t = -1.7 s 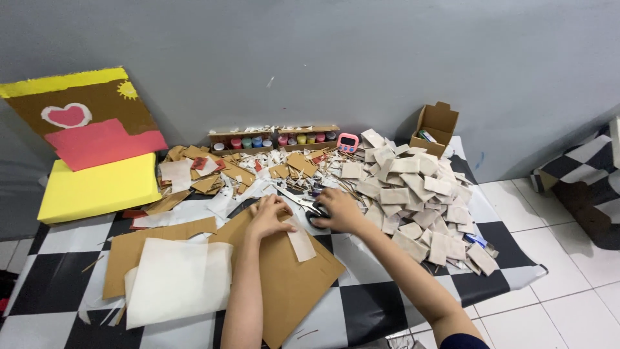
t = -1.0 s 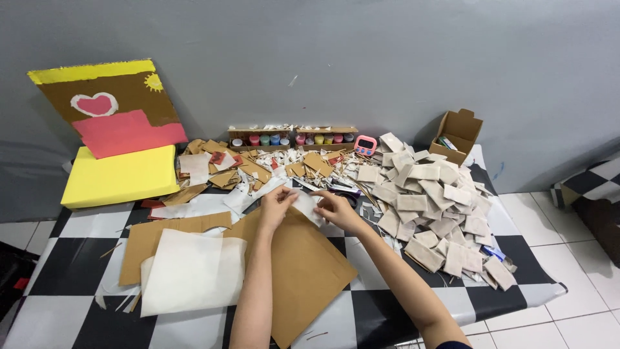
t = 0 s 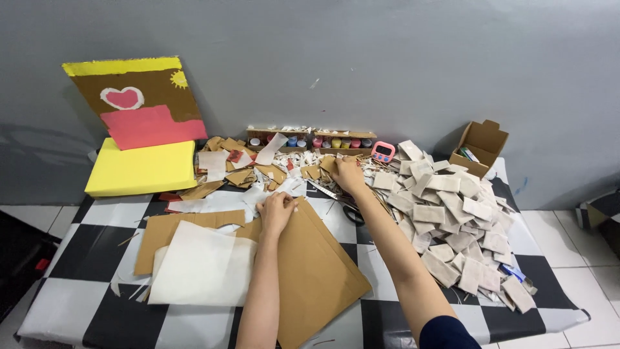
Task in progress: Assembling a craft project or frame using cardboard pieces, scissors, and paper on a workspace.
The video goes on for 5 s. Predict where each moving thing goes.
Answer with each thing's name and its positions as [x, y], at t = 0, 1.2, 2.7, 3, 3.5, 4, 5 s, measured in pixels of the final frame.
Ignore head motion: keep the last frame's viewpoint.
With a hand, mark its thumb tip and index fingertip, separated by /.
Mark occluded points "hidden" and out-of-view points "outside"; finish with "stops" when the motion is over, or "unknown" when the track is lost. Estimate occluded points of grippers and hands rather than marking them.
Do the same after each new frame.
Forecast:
large brown cardboard sheet: [306, 271] [315, 260] [315, 260] [309, 268] [310, 273] stops
small brown cardboard rectangle: [329, 164] [333, 200] [363, 191] [364, 180] [349, 193] [325, 222] [329, 230]
large white paper sheet: [203, 266] [203, 266] [203, 266] [203, 266] [199, 281] [218, 254] [281, 251]
left hand: [297, 202]/[292, 202] [307, 177]/[304, 181] [282, 201]/[279, 191] [278, 205]/[274, 193] [250, 268]/[249, 255] [261, 216]/[260, 212] [290, 190]/[292, 192]
right hand: [334, 175]/[336, 163] [327, 196]/[327, 200] [360, 186]/[361, 189] [359, 178]/[356, 176] [349, 191]/[343, 180] [320, 220]/[317, 204] [300, 243]/[285, 205]

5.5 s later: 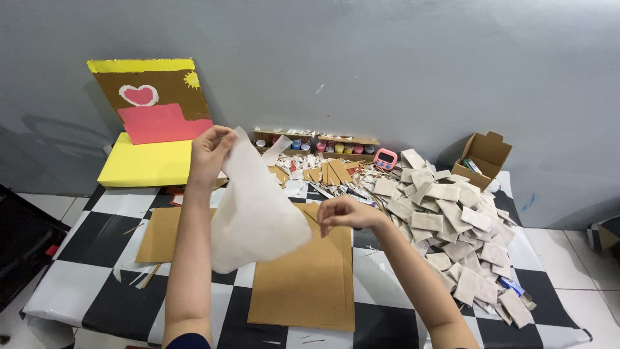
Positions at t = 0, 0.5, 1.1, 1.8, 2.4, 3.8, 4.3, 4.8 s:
small brown cardboard rectangle: [312, 212] [312, 212] hidden hidden hidden [331, 174] [325, 191] [326, 187]
large white paper sheet: [252, 213] [268, 217] [308, 218] [292, 219] [271, 263] [278, 262] [293, 250] [299, 248]
left hand: [233, 134]/[235, 135] [299, 170]/[300, 167] [257, 172]/[265, 169] [248, 190]/[243, 174] [228, 235]/[223, 209] [305, 229]/[305, 208] [309, 193]/[313, 191] [318, 193]/[319, 186]
right hand: [323, 225]/[317, 226] [295, 220]/[289, 194] [342, 186]/[341, 183] [345, 196]/[345, 193] [331, 218]/[334, 200] [344, 173]/[346, 164] [340, 190]/[340, 189] [341, 185]/[342, 184]

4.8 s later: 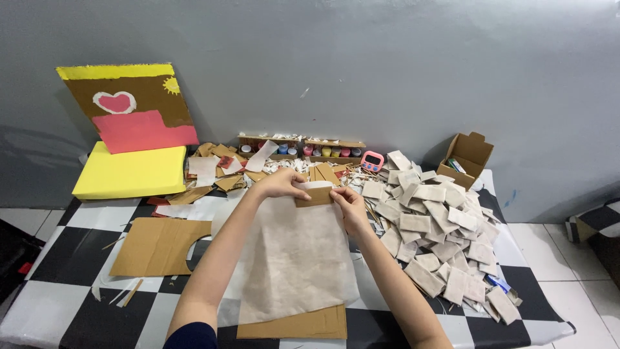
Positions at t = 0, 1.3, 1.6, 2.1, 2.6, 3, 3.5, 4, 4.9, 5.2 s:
black-handled scissors: hidden hidden hidden hidden [346, 212] [350, 210] [387, 184] [367, 198] stops
left hand: [307, 200]/[307, 193] [309, 200]/[305, 194] [310, 199]/[302, 194] [309, 201]/[305, 194] [307, 198]/[313, 194] [307, 195]/[316, 190] stops
right hand: [330, 192]/[330, 191] [326, 195]/[330, 189] [326, 192]/[331, 187] [325, 193]/[329, 186] [345, 222]/[351, 216] [354, 216]/[355, 211] [396, 202]/[387, 185] [391, 213]/[376, 194] [385, 211]/[373, 196] [385, 210]/[376, 196]

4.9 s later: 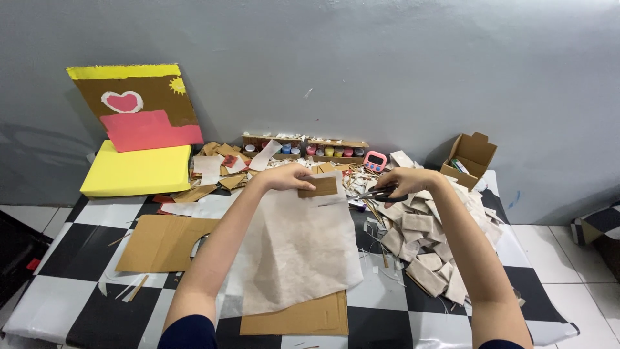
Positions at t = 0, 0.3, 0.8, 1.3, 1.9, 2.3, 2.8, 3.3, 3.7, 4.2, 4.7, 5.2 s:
black-handled scissors: [367, 196] [367, 196] [365, 199] [351, 200] [352, 199] [348, 200] [346, 202] [369, 219] [353, 228] [352, 224] [341, 215] [337, 213]
small brown cardboard rectangle: [318, 187] [318, 186] [319, 187] [322, 188] [322, 187] [324, 187] [324, 185] [296, 202] stops
large white paper sheet: [295, 246] [296, 246] [295, 247] [295, 248] [294, 248] [291, 250] [290, 252] [283, 258] [288, 254] [309, 251] [317, 253] [316, 254]
left hand: [309, 188]/[319, 184] [310, 189]/[319, 184] [309, 189]/[317, 185] [312, 189]/[320, 185] [313, 189]/[323, 185] [316, 190]/[325, 185] [315, 187]/[324, 182] [303, 195]/[303, 180] [290, 198]/[302, 178] [300, 218]/[300, 172] stops
right hand: [385, 210]/[374, 195] [385, 209]/[377, 196] [380, 210]/[372, 200] [369, 207]/[362, 201] [370, 204]/[362, 199] [364, 205]/[357, 200] [364, 207]/[359, 203] [375, 229]/[371, 222] [364, 245]/[358, 238] [357, 240]/[354, 230] [349, 230]/[345, 220] [347, 225]/[343, 216]

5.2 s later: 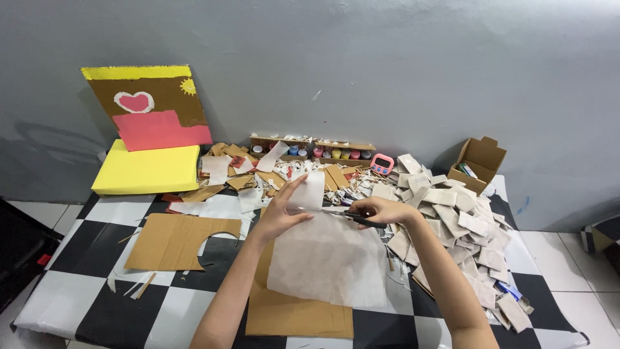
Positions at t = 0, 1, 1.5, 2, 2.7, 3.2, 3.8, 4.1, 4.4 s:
black-handled scissors: [346, 215] [344, 216] [345, 212] [315, 228] [326, 207] [330, 221] [359, 201] [357, 202] [387, 198]
small white paper rectangle: hidden [308, 191] [300, 185] [284, 165] [308, 180] [307, 181] [316, 219] [318, 221] [343, 192]
left hand: [312, 220]/[307, 176] [309, 226]/[307, 177] [302, 218]/[294, 171] [279, 173]/[281, 156] [315, 195]/[307, 178] [310, 203]/[302, 170] [307, 221]/[326, 195] [314, 223]/[334, 206] [310, 191]/[306, 172]
right hand: [355, 228]/[351, 219] [356, 232]/[354, 222] [354, 230]/[357, 224] [314, 243]/[318, 241] [319, 223]/[314, 220] [322, 223]/[321, 222] [338, 218]/[343, 208] [337, 223]/[343, 212] [357, 204]/[367, 199]

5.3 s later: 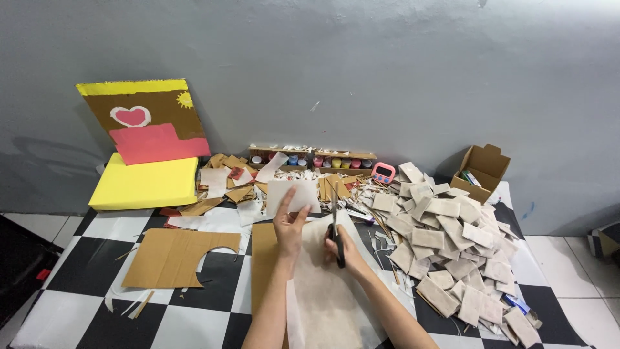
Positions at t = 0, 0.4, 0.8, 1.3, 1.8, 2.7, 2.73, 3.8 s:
black-handled scissors: [335, 224] [322, 234] [324, 232] [323, 232] [324, 231] [325, 228] [324, 227] [327, 261]
small white paper rectangle: [294, 197] [289, 198] [292, 199] [291, 199] [292, 199] [282, 196] [279, 196] [258, 197]
left hand: [308, 208]/[290, 187] [311, 209]/[288, 186] [315, 210]/[293, 189] [314, 210]/[292, 190] [315, 211]/[294, 191] [304, 208]/[280, 186] [301, 208]/[277, 186] [272, 204]/[249, 187]
right hand: [322, 239]/[325, 237] [313, 251]/[314, 249] [316, 247]/[318, 250] [314, 247]/[318, 252] [313, 245]/[318, 253] [319, 243]/[327, 243] [320, 242]/[328, 241] [337, 253]/[339, 238]

